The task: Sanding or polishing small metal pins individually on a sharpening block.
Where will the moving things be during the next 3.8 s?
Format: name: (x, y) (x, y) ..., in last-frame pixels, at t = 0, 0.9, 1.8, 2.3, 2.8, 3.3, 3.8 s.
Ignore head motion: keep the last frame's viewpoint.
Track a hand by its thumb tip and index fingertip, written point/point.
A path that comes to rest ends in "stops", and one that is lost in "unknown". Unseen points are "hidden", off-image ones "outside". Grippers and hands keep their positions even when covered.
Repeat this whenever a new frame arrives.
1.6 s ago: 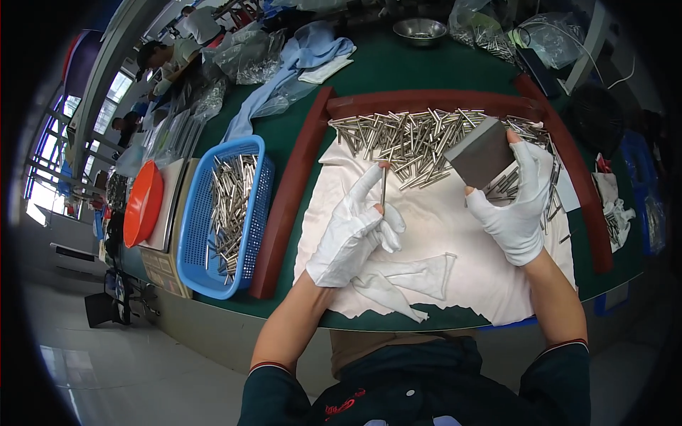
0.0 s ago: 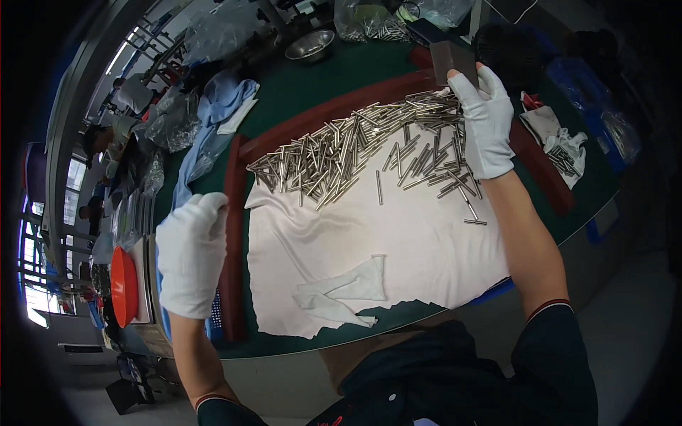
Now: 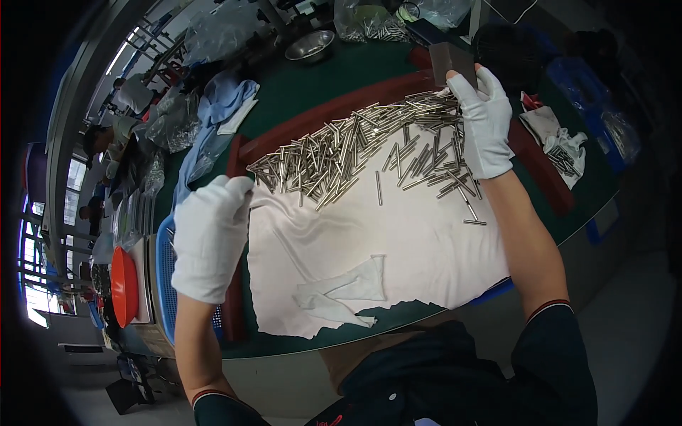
gray sharpening block: (452, 64) (438, 77) (399, 117) (392, 128) (359, 178) (345, 202) (345, 203)
small metal pin: hidden hidden (290, 225) (292, 218) (309, 218) (325, 216) (331, 229)
left hand: (244, 192)/(243, 191) (386, 139)/(378, 135) (278, 218)/(288, 212) (290, 219)/(302, 210) (307, 230)/(317, 212) (324, 245)/(325, 205) (327, 252)/(337, 210)
right hand: (440, 77)/(468, 69) (424, 90)/(457, 77) (390, 132)/(416, 97) (388, 147)/(407, 109) (376, 215)/(363, 142) (370, 232)/(339, 169) (365, 234)/(340, 168)

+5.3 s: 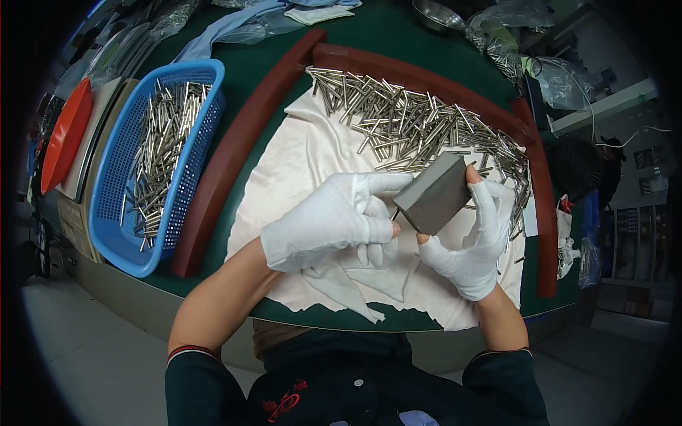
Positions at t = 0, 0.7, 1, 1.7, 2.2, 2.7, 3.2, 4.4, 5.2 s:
gray sharpening block: (434, 194) (438, 188) (440, 190) (443, 184) (443, 184) (439, 181) (437, 181) (442, 194) (446, 190)
small metal pin: (399, 210) (403, 208) (402, 197) (408, 213) (410, 212) (406, 208) (411, 217) (406, 213) (406, 204)
left hand: (394, 232)/(402, 190) (403, 231)/(415, 199) (403, 226)/(402, 206) (407, 238)/(415, 196) (415, 231)/(426, 192) (404, 222)/(423, 196) (404, 228)/(422, 214) (405, 219)/(421, 211) (404, 217)/(416, 182)
right hand: (421, 231)/(469, 165) (422, 223)/(477, 162) (422, 227)/(475, 166) (421, 222)/(483, 163) (424, 223)/(486, 160) (421, 221)/(481, 160) (417, 219)/(482, 158) (418, 228)/(480, 170) (430, 230)/(482, 163)

